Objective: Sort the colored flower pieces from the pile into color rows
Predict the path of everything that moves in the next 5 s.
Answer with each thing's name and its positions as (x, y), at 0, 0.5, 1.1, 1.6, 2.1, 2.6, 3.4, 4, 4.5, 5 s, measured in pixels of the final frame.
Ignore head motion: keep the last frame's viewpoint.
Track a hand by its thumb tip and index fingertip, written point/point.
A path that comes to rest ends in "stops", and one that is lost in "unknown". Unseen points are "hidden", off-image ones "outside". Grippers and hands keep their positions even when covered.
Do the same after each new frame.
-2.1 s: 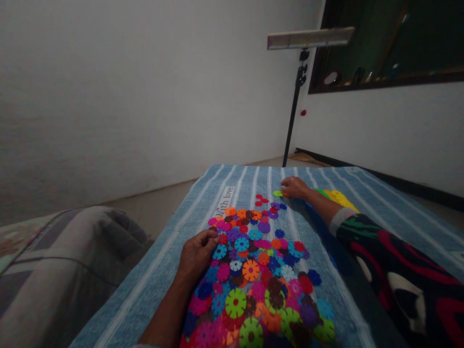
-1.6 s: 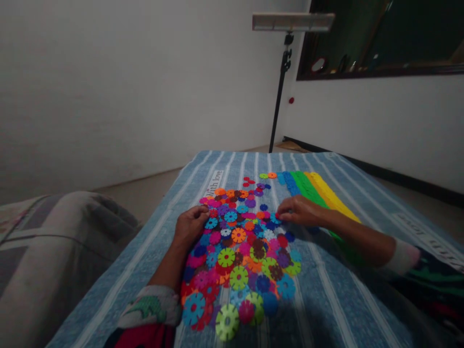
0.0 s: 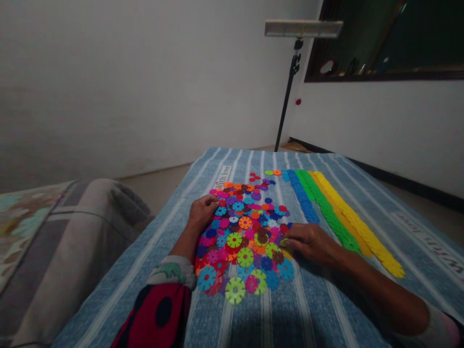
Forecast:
lime green flower piece: (285, 243) (254, 247) hidden hidden hidden hidden hidden hidden hidden hidden
lime green flower piece: (245, 257) (245, 257) (242, 261) hidden hidden hidden (245, 256) (252, 239) (257, 227) (266, 202)
right hand: (285, 241)/(287, 251) (256, 246)/(262, 255) (237, 276)/(240, 260) (242, 261)/(239, 262) (245, 262)/(240, 260) (245, 258)/(242, 261) (246, 264)/(238, 256) (245, 259)/(237, 254) (255, 233)/(250, 227) (278, 197)/(274, 193)

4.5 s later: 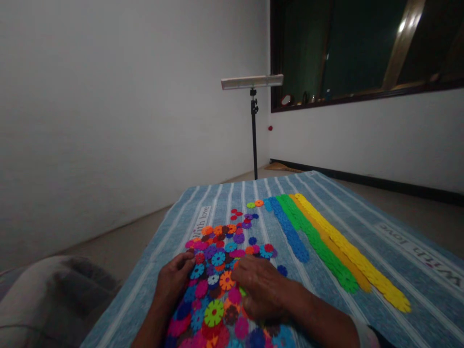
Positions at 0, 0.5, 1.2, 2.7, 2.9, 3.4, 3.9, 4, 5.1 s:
lime green flower piece: (244, 290) (252, 249) (259, 216) (253, 209) stops
right hand: (244, 297)/(238, 289) (267, 235)/(262, 230) (263, 222)/(257, 220) (251, 278)/(251, 279) (259, 280)/(255, 279) (263, 291)/(260, 296) (280, 263)/(275, 266) (277, 262)/(272, 265) (280, 279)/(279, 283)

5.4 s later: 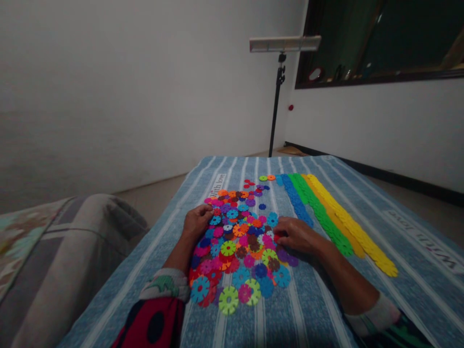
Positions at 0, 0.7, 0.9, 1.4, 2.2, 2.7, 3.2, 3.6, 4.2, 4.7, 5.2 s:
lime green flower piece: (228, 248) (228, 248) (228, 248) (228, 248) (228, 252) (236, 244) (243, 238) (255, 257) (250, 260) stops
right hand: (280, 240)/(283, 244) (281, 242)/(281, 245) (281, 241)/(282, 246) (271, 236)/(271, 239) (231, 257)/(234, 258) (232, 255)/(232, 260) (246, 235)/(239, 237) (255, 248)/(249, 254) (276, 260)/(264, 262) (274, 262)/(272, 263) (278, 257)/(275, 258)

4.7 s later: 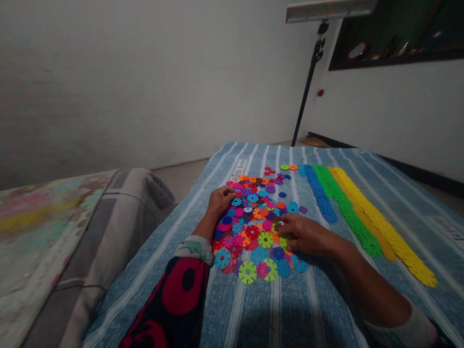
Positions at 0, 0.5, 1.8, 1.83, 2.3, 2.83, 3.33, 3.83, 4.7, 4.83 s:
lime green flower piece: (266, 240) (266, 240) (264, 241) (264, 241) (267, 234) (288, 175) (281, 165) stops
right hand: (290, 245)/(288, 245) (294, 241)/(292, 241) (268, 245)/(266, 238) (268, 245)/(266, 238) (270, 232)/(266, 235) (285, 172)/(285, 171) (284, 164)/(282, 163) (284, 163)/(282, 164) unknown

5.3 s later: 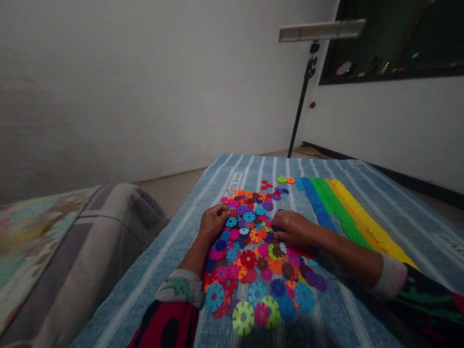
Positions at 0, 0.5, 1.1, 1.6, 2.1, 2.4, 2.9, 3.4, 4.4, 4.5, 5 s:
lime green flower piece: (277, 250) (277, 250) (277, 250) (277, 250) (277, 250) (277, 250) (272, 253) (271, 252) (270, 218) (269, 218) (266, 217)
lime green flower piece: (268, 227) (266, 225) (268, 218) (272, 218) (272, 218) (272, 218) (272, 218) (272, 218) (270, 219) (269, 219) (266, 218)
right hand: (276, 236)/(277, 234) (268, 229)/(271, 229) (270, 223)/(272, 222) (282, 225)/(284, 226) (277, 236)/(281, 236) (278, 260)/(280, 254) (280, 257)/(275, 255) (280, 254)/(283, 257) (274, 226)/(269, 219) stops

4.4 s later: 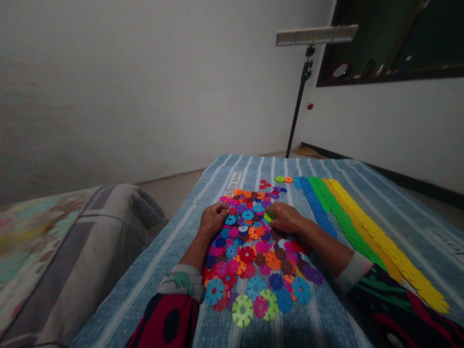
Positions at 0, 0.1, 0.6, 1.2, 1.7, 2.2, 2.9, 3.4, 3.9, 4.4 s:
lime green flower piece: (268, 217) (267, 217) (264, 216) (277, 179) (276, 179) (280, 180) stops
lime green flower piece: (268, 217) (267, 218) (264, 216) (277, 180) (276, 180) hidden hidden hidden hidden hidden
lime green flower piece: (243, 310) (243, 310) (243, 310) (243, 310) (243, 310) (243, 310) (243, 310) (249, 294) (267, 294) (264, 286)
lime green flower piece: (268, 304) (268, 304) (268, 304) (268, 304) (268, 304) (268, 304) (268, 304) (268, 304) (268, 304) (264, 291)
right hand: (272, 224)/(267, 217) (271, 223)/(266, 218) (270, 221)/(264, 219) (281, 182)/(277, 180) (278, 183)/(276, 179) (275, 177)/(276, 173) (253, 290)/(255, 287) (255, 294)/(252, 298) (276, 300)/(274, 303) (271, 288)/(266, 284)

